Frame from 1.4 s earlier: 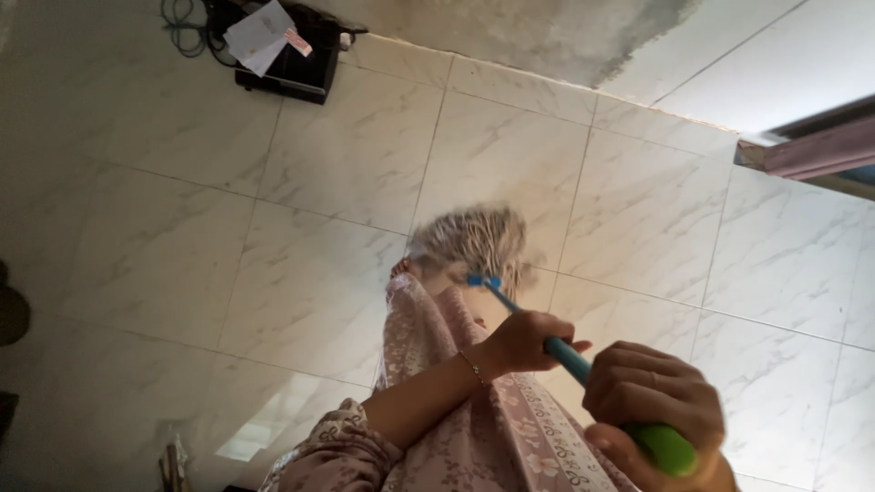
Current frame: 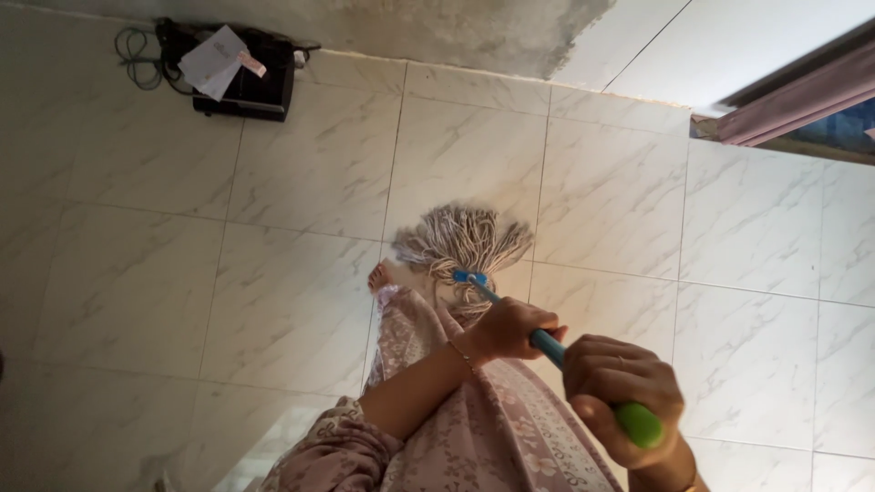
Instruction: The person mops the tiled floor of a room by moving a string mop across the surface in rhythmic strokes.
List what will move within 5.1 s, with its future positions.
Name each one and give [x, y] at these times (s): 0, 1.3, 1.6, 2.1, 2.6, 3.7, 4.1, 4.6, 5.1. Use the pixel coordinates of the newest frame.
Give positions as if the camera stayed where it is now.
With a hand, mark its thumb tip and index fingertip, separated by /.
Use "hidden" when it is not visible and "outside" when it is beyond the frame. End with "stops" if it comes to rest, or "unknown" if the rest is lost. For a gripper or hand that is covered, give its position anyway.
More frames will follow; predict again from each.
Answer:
string mop with blue handle: [476, 283] [377, 233] [349, 287] [374, 197] [397, 130] [403, 239] [451, 183] [428, 280] [511, 219]
left hand: [564, 334]/[541, 336] [451, 286]/[439, 288] [439, 310]/[428, 304] [422, 260]/[405, 266] [412, 264]/[404, 252] [431, 315]/[414, 314] [451, 277]/[436, 274] [462, 343]/[447, 338] [503, 296]/[493, 295]
right hand: [569, 399]/[589, 414] [379, 368]/[425, 360] [349, 343]/[386, 354] [320, 333]/[349, 335] [338, 337]/[361, 335] [317, 405]/[352, 420] [360, 350]/[386, 360] [397, 404]/[424, 447] [436, 344]/[465, 373]

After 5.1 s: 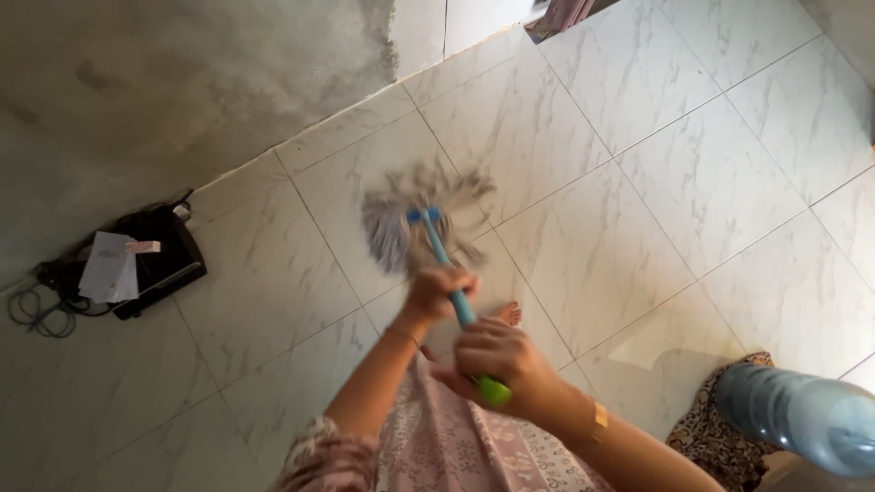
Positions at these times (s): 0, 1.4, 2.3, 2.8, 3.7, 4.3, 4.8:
string mop with blue handle: [428, 225] [666, 171] [538, 53] [609, 107] [583, 52] [641, 63] [697, 59]
left hand: [475, 285]/[467, 290] [634, 241]/[620, 239] [573, 190]/[567, 190] [646, 206]/[630, 208] [636, 159]/[610, 162] [634, 182]/[621, 181] [646, 197]/[641, 187]
right hand: [435, 375]/[476, 379] [587, 220]/[612, 227] [605, 207]/[637, 216] [655, 164]/[698, 180] [683, 79]/[676, 108] [668, 88]/[682, 113] [661, 178]/[668, 187]

